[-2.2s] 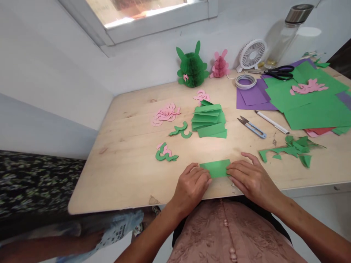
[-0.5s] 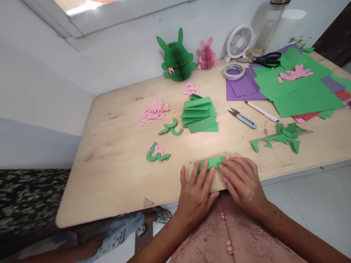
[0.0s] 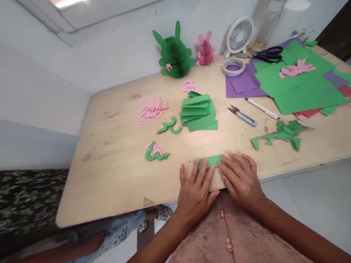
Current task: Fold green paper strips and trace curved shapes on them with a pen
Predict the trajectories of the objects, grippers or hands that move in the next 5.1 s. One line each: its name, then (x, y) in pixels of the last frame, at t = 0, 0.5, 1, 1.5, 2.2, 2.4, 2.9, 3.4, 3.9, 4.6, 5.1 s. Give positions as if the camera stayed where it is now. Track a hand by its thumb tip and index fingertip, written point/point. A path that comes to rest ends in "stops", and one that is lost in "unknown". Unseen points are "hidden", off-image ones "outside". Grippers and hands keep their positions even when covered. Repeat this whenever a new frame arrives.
right hand: (224, 174)/(218, 166) (224, 174)/(218, 167) (224, 174)/(218, 166) (224, 174)/(218, 166) (220, 175)/(213, 167) (220, 175)/(214, 166) (225, 175)/(219, 168) (225, 176)/(220, 169) (225, 175)/(219, 168) (224, 176)/(218, 169) (231, 175)/(226, 170)

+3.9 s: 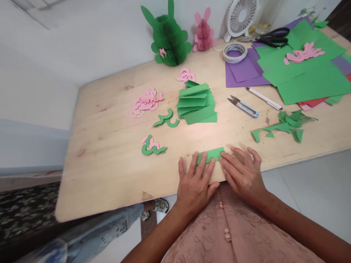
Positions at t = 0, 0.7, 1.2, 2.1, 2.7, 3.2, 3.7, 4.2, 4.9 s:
folded green paper strip: (210, 155) (211, 155) (211, 155) (209, 156) (208, 156) (211, 157) (209, 156) (215, 148) (217, 141)
left hand: (218, 183)/(214, 161) (219, 182)/(214, 160) (218, 182)/(214, 161) (218, 183)/(213, 161) (201, 186)/(193, 165) (208, 174)/(208, 157) (203, 166)/(206, 159) (202, 152)/(205, 153) (207, 144)/(202, 152)
right hand: (224, 168)/(218, 161) (223, 169)/(217, 162) (230, 168)/(226, 163) (222, 172)/(215, 164) (223, 172)/(215, 163) (224, 169)/(216, 161) (221, 159)/(216, 155) (224, 145)/(221, 143) (230, 140)/(233, 143)

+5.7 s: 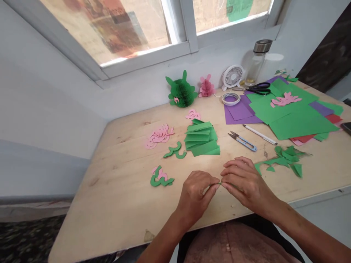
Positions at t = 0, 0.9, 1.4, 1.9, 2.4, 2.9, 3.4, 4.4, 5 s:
folded green paper strip: (219, 183) (215, 185) (223, 175) (224, 174) (225, 175) (225, 175) (221, 177) stops
white pen: (260, 134) (260, 134) (260, 134) (257, 134) (296, 162) (274, 180) (247, 197) (237, 197) (236, 197)
left hand: (218, 185)/(221, 186) (201, 184)/(200, 190) (204, 190)/(210, 188) (236, 195)/(230, 175) (236, 194)/(231, 172) (229, 189)/(227, 170) (231, 196)/(224, 173) (221, 192)/(222, 178) (166, 187)/(169, 179)
right hand: (223, 182)/(223, 185) (232, 182)/(232, 187) (248, 175)/(242, 171) (254, 132)/(256, 134) (285, 146)/(278, 141) (258, 176)/(252, 168) (235, 194)/(229, 179) (230, 195)/(224, 184) (229, 194)/(225, 185)

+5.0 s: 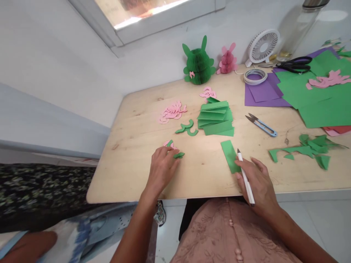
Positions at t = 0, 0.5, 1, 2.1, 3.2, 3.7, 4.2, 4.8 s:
green curved paper template: (173, 155) (172, 154) (205, 162) (204, 163) (230, 157) (230, 156) (231, 157) (232, 160)
left hand: (176, 159)/(179, 153) (175, 155)/(176, 157) (206, 158)/(209, 153) (200, 161)/(199, 164) (224, 161)/(230, 158) (230, 156)/(230, 156) (231, 157)/(230, 159) (231, 160)/(230, 158)

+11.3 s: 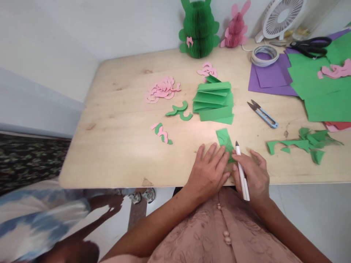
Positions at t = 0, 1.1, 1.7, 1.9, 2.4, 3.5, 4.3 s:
left hand: (229, 172)/(229, 155) (227, 171)/(227, 155) (223, 161)/(224, 148) stops

